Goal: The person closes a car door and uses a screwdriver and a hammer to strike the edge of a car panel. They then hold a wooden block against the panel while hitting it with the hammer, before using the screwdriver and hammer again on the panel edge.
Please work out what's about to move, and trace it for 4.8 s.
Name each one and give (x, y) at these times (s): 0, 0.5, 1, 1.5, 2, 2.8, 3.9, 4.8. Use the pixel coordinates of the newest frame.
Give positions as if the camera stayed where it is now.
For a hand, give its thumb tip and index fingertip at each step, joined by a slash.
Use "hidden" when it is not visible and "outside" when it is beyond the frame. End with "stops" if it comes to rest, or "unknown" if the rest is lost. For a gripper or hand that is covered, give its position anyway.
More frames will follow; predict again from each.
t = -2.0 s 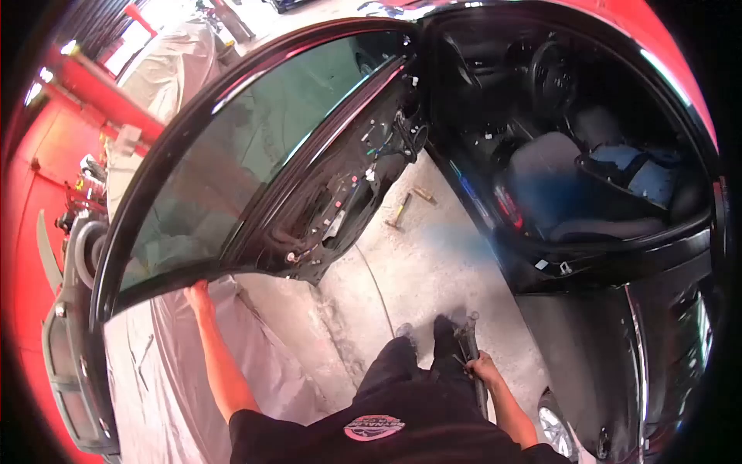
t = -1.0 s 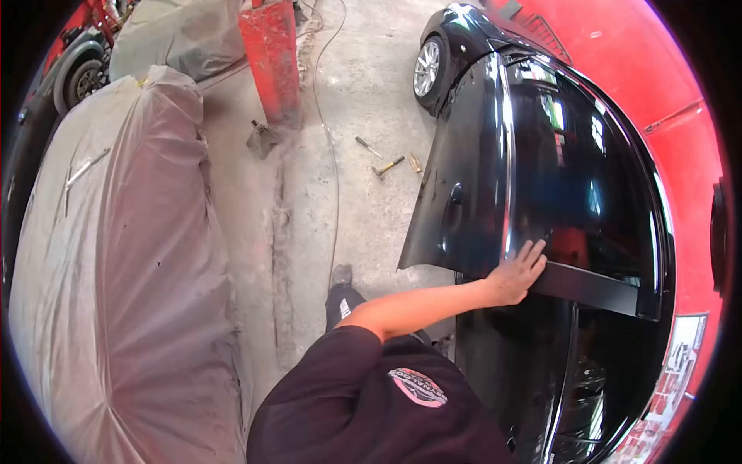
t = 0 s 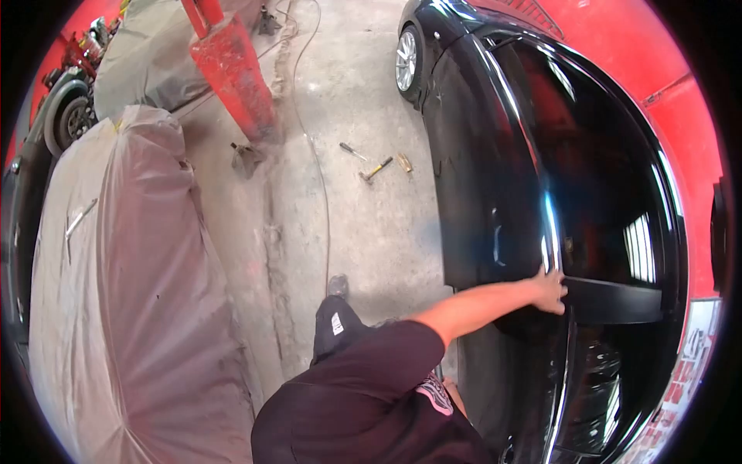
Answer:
black car door: (533, 186) (433, 86) stops
large metal hammer and T-handle wrench: hidden (445, 352) (428, 314) (422, 221) (405, 129) (376, 70) (378, 112) (361, 115)
left hand: (556, 313)/(564, 289) (369, 295)/(368, 294) (295, 249)/(296, 248) (342, 172)/(348, 173) (332, 88)/(332, 90) (341, 49)/(342, 51) (380, 79)/(381, 83) (378, 87)/(379, 91)
right hand: (428, 382)/(430, 381) (437, 371)/(442, 371) (422, 326)/(420, 330) (413, 223)/(412, 226) (402, 132)/(399, 132) (372, 73)/(370, 72) (368, 111)/(370, 115) (350, 143)/(350, 149)

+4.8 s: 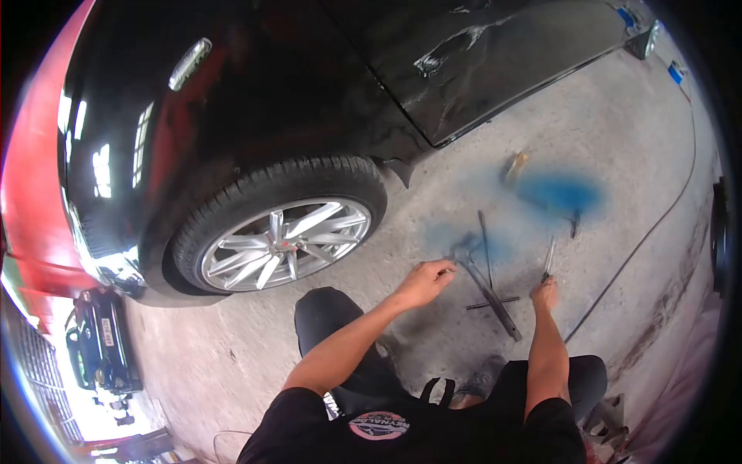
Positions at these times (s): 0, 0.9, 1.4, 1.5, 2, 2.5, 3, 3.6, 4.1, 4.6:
large metal hammer and T-handle wrench: (487, 290) (487, 290) (487, 290) (487, 290) (484, 280) (482, 280) (474, 279) (465, 294) stops
long screwdriver with dark handle: (548, 264) (437, 177) (398, 155) (386, 155) (370, 159) (358, 159) (345, 161) (340, 149) stops
yellow-handled hammer: (575, 215) (575, 215) (575, 215) (575, 215) (575, 215) (575, 215) (575, 215) (554, 217) (533, 206) (426, 182)
left hand: (452, 275)/(453, 268) (391, 161)/(385, 121) (408, 150)/(400, 136) (394, 152)/(389, 137) (391, 176)/(377, 135) (372, 177)/(370, 135) (374, 178)/(373, 145) (361, 165)/(354, 147) (351, 167)/(336, 166) (343, 168)/(327, 167)
right hand: (538, 285)/(549, 278) (462, 215)/(460, 196) (422, 203)/(423, 177) (407, 216)/(403, 188) (483, 284)/(492, 272) (488, 292)/(492, 286) (472, 297)/(482, 291) (536, 207)/(540, 207) (509, 215)/(527, 209) (392, 204)/(397, 188)

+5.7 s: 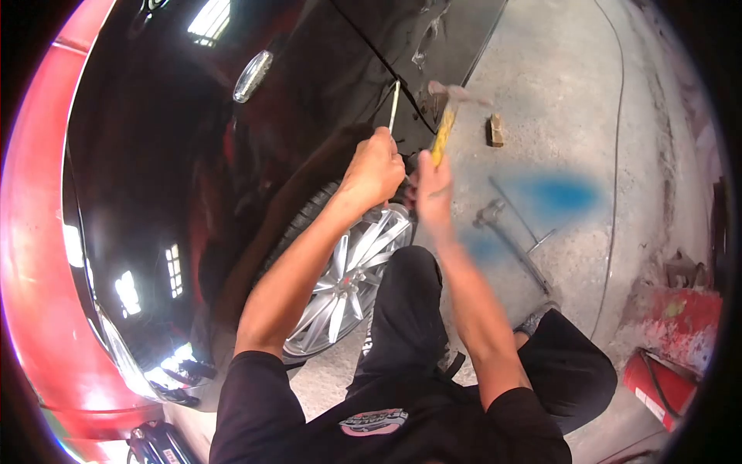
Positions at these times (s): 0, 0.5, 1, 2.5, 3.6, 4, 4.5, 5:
long screwdriver with dark handle: (390, 139) (390, 136) (396, 136) (403, 152) stops
yellow-handled hammer: (443, 137) (490, 143) (453, 146) (493, 142) (455, 133) (445, 140) (456, 135) (484, 139)
left hand: (397, 156)/(391, 156) (393, 156)/(388, 156) (405, 155)/(397, 153) (425, 122)/(415, 125) (420, 129)/(410, 130) stops
right hand: (423, 154)/(419, 165) (461, 150)/(454, 164) (431, 167)/(429, 174) (457, 159)/(449, 168) (434, 159)/(431, 170) (474, 159)/(460, 174) (435, 158)/(433, 170) (457, 157)/(452, 170)

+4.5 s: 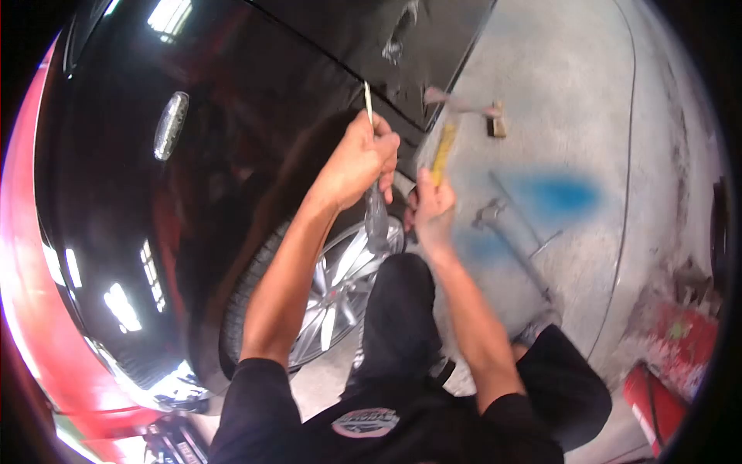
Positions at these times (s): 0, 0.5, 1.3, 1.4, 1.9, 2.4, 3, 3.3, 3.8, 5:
yellow-handled hammer: (443, 151) (479, 156) (426, 127) (434, 117) (558, 204) (597, 224) (575, 205) (471, 164) (486, 158) (541, 209)
right hand: (421, 171)/(419, 183) (447, 170)/(442, 185) (431, 143)/(423, 158) (410, 141)/(407, 159) (535, 186)/(508, 194) (493, 184)/(481, 199) (531, 193)/(512, 201) (451, 182)/(444, 202) (461, 171)/(451, 192) (494, 189)/(477, 193)

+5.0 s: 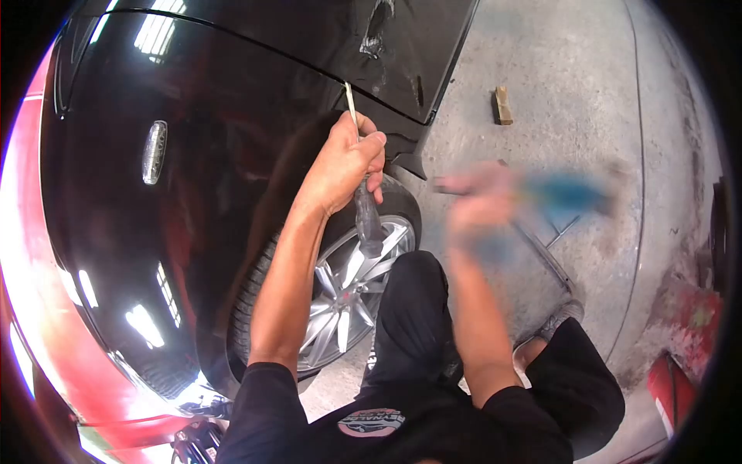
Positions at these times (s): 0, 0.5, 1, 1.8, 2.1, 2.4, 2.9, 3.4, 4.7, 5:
long screwdriver with dark handle: (362, 172) (363, 168) (362, 169) (360, 173) (362, 175) (363, 174) (380, 173) (479, 227) (506, 263) (508, 166)
yellow-handled hammer: (545, 191) (542, 182) (542, 180) (478, 143) (418, 139) (504, 154) (431, 170) (513, 223) (493, 258) (505, 269)
left hand: (386, 135)/(373, 139) (389, 132)/(377, 136) (386, 132)/(375, 135) (388, 132)/(375, 137) (389, 136)/(376, 140) (389, 136)/(377, 140) (393, 131)/(388, 130) (402, 147)/(366, 115) (309, 234)/(295, 213) (311, 232)/(297, 214)
right hand: (490, 175)/(475, 181) (473, 159)/(459, 170) (475, 149)/(461, 161) (457, 154)/(455, 168) (443, 153)/(438, 163) (468, 146)/(456, 164) (407, 205)/(407, 203) (485, 249)/(498, 241) (519, 265)/(527, 256) (526, 197)/(523, 183)

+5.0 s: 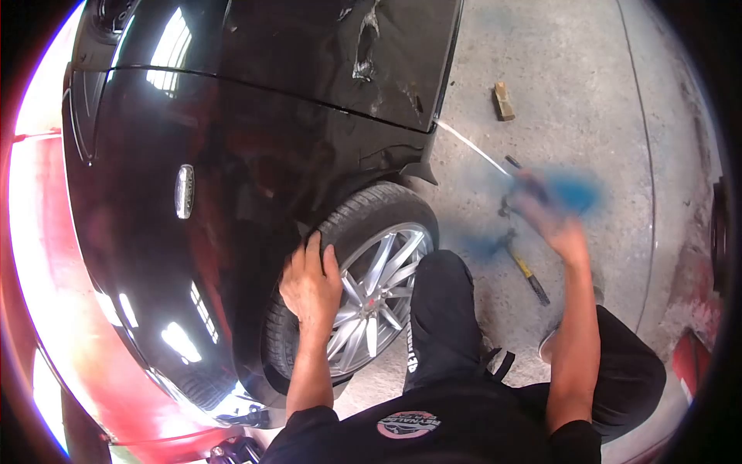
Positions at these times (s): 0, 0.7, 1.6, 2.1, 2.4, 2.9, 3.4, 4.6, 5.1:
long screwdriver with dark handle: (501, 169) (426, 138) (415, 94) (407, 75) (396, 69) (377, 66) (379, 63) (395, 88) (369, 94)
right hand: (520, 197)/(517, 183) (453, 147)/(447, 137) (443, 95)/(439, 84) (431, 72)/(431, 53) (420, 65)/(417, 45) (399, 57)/(392, 40) (394, 51)/(384, 27) (416, 103)/(433, 77) (392, 112)/(410, 80)

